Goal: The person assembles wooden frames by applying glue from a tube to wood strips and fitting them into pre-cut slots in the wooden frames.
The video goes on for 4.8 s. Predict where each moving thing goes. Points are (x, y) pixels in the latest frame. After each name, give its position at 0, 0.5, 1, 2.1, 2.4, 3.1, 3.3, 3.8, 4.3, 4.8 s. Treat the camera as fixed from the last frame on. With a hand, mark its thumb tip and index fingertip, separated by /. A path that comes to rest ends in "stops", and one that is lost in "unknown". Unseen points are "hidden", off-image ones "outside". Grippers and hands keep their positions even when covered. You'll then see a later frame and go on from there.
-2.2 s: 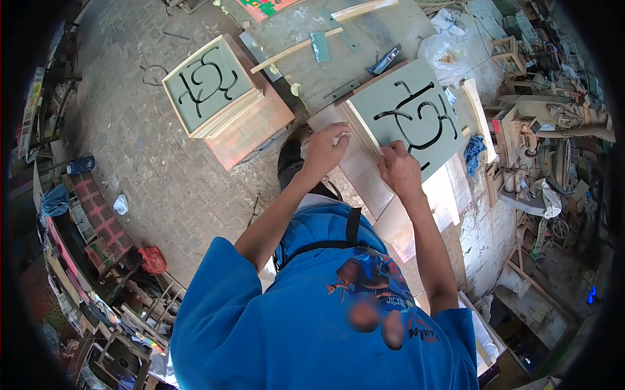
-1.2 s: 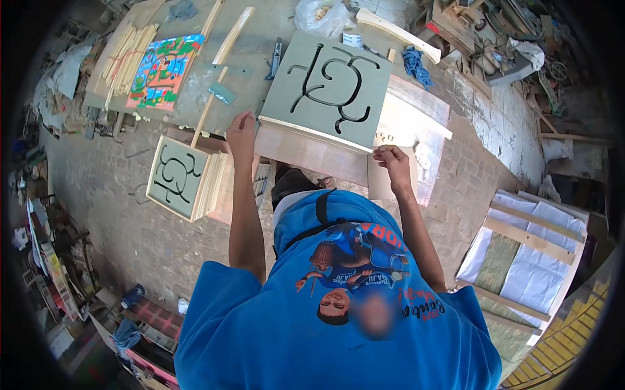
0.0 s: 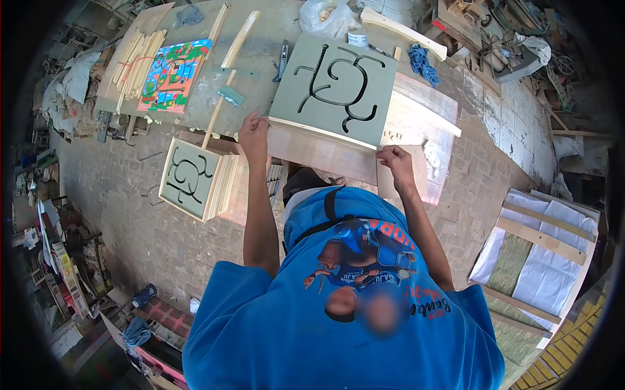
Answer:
long pale wood strip: (323, 132) (323, 132) (323, 132) (322, 132) (323, 131) (310, 127) stops
left hand: (266, 119)/(259, 111) (265, 118)/(258, 111) (266, 118)/(260, 110) (265, 119)/(256, 109) (265, 119)/(257, 109) (247, 130)/(242, 122) (229, 134)/(226, 129) (207, 70)/(207, 66) (188, 117)/(190, 117) (174, 134)/(176, 132)
right hand: (382, 152)/(379, 152) (381, 150)/(379, 154) (381, 152)/(379, 154) (381, 150)/(379, 155) (381, 150)/(379, 154) (401, 149)/(401, 152) (416, 146)/(416, 145) (337, 33)/(333, 33) (260, 6)/(261, 7) (257, 9)/(258, 11)

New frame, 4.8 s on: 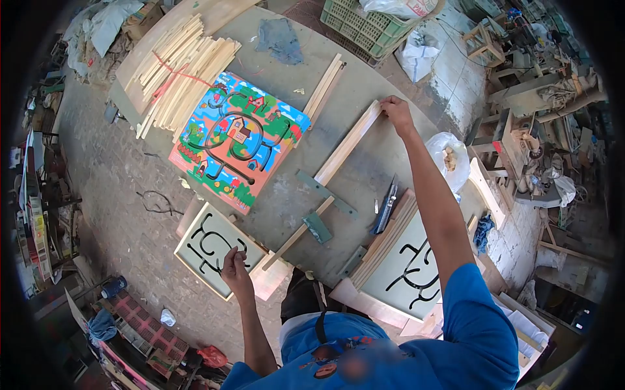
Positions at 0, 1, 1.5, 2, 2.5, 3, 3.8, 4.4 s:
pale wood strip: (350, 144) (355, 147) (415, 173) (487, 363) (478, 351) (487, 364) (479, 367) (469, 362)
pale wood strip: (348, 142) (352, 145) (414, 172) (488, 365) (478, 352) (486, 365) (479, 368) (466, 364)
left hand: (237, 256)/(238, 249) (239, 251)/(242, 244) (282, 239)/(285, 230) (456, 356)/(460, 340) (468, 360)/(468, 353) (476, 366)/(472, 365) (471, 369)/(468, 365) (472, 356)/(472, 350)
right hand: (382, 104)/(380, 104) (388, 106)/(385, 99) (457, 135)/(456, 124) (552, 328)/(557, 316) (477, 358)/(476, 355) (484, 369)/(486, 364) (481, 370)/(483, 363) (486, 341)/(487, 331)

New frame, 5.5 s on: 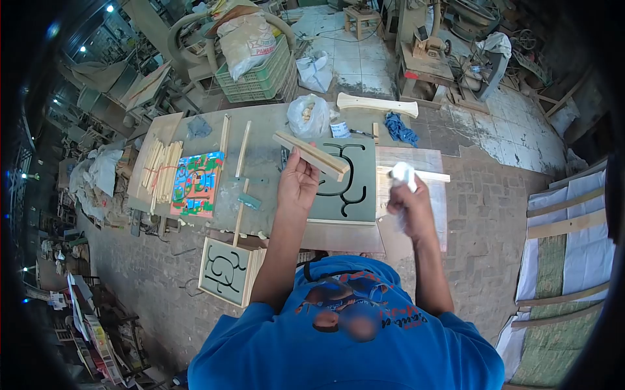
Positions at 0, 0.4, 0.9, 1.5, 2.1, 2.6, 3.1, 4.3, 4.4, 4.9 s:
pale wood strip: (313, 153) (306, 150) (308, 151) (308, 149) (307, 150) (308, 151) (282, 140) (317, 149) stops
pale wood strip: (310, 158) (302, 156) (305, 157) (305, 155) (304, 156) (305, 157) (278, 146) (315, 158) stops
white glue tube: (402, 177) (370, 184) (371, 175) (367, 174) (360, 185) (356, 186) (384, 165) (324, 147) (323, 145) (323, 161)
left hand: (294, 148)/(302, 145) (285, 147)/(294, 143) (288, 148)/(295, 143) (289, 146)/(297, 142) (286, 147)/(295, 143) (287, 148)/(295, 143) (289, 157)/(283, 155) (305, 164)/(297, 157) unknown
right hand: (399, 180)/(391, 176) (353, 184)/(350, 179) (356, 174)/(355, 174) (353, 174)/(353, 170) (346, 185)/(347, 179) (343, 185)/(343, 181) (371, 163)/(370, 162) (329, 155)/(319, 139) (328, 152)/(318, 137) (332, 167)/(315, 150)

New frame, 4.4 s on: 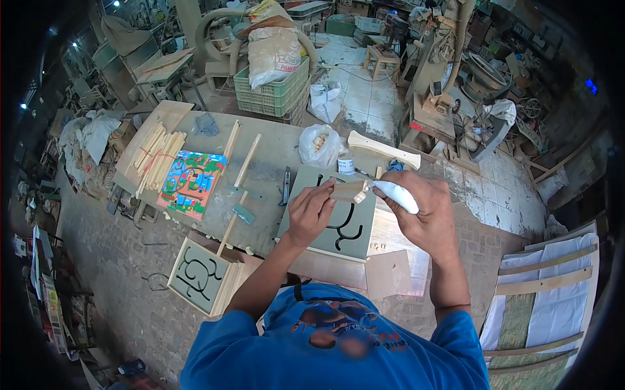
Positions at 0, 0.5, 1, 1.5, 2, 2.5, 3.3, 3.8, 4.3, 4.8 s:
pale wood strip: (349, 186) (349, 183) (352, 183) (328, 178) (310, 201) (357, 210) (458, 216) (390, 217) (373, 217) (373, 217)
pale wood strip: (345, 194) (346, 191) (349, 191) (324, 179) (306, 204) (352, 211) (229, 195) (255, 187) (255, 192) (254, 193)
white glue tube: (395, 195) (395, 208) (392, 204) (436, 185) (400, 241) stops
right hand: (383, 198)/(380, 183) (382, 210)/(376, 194) (384, 208)/(376, 191) (429, 185)/(422, 171) (395, 243)/(401, 237) (373, 215)/(362, 211) (464, 213)/(460, 206) (390, 215)/(393, 212) (372, 215)/(376, 212) (371, 215)/(376, 212)

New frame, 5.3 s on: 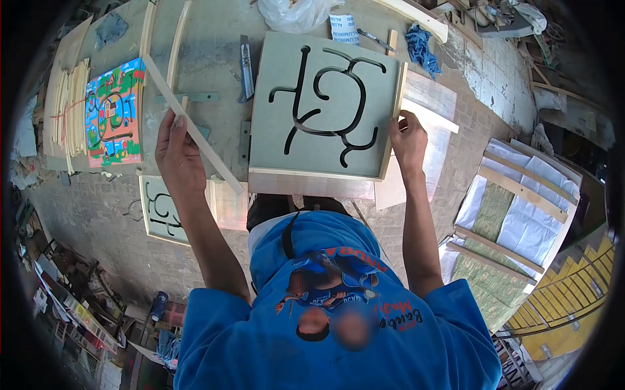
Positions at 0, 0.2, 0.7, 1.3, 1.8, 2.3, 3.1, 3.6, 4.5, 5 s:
pale wood strip: (191, 126) (193, 126) (193, 124) (210, 103) (255, 93) (254, 96) stops
left hand: (178, 123)/(175, 107) (178, 122)/(176, 106) (180, 120)/(177, 104) (203, 102)/(199, 91) (258, 93)/(253, 77) (256, 96)/(252, 80) (258, 101)/(253, 86) (258, 101)/(254, 86) (218, 114)/(217, 95) (194, 204)/(184, 196)
right hand: (396, 120)/(400, 114) (395, 120)/(400, 114) (393, 119)/(397, 113) (395, 115)/(404, 113) (421, 137)/(423, 132) (423, 144)/(422, 138) (423, 143)/(422, 136) (422, 145)/(420, 137) (446, 134)/(439, 135) (462, 136)/(459, 132)

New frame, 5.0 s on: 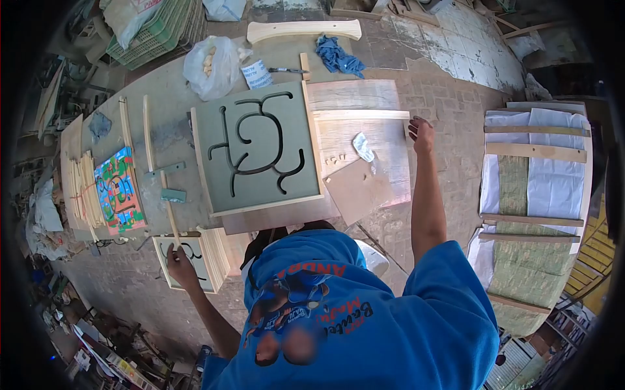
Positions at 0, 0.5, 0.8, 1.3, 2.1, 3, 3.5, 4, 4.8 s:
long pale wood strip: (360, 117) (364, 118) (365, 119) (366, 120) (363, 120) (362, 119) (364, 119) (373, 125) (362, 187)
left hand: (178, 248)/(171, 243) (220, 276)/(210, 271) (227, 279)/(219, 274) (233, 277)/(226, 272) (234, 273)/(228, 268) (230, 270)/(225, 265) (229, 270)/(224, 265) (223, 264)/(218, 258) (328, 180)/(345, 149)
right hand: (417, 120)/(414, 116) (411, 120)/(408, 115) (410, 121)/(408, 115) (413, 125)/(409, 119) (411, 115)/(412, 119) (411, 115)/(411, 119) (411, 114)/(410, 118) (428, 119)/(431, 114) (429, 250)/(452, 238)

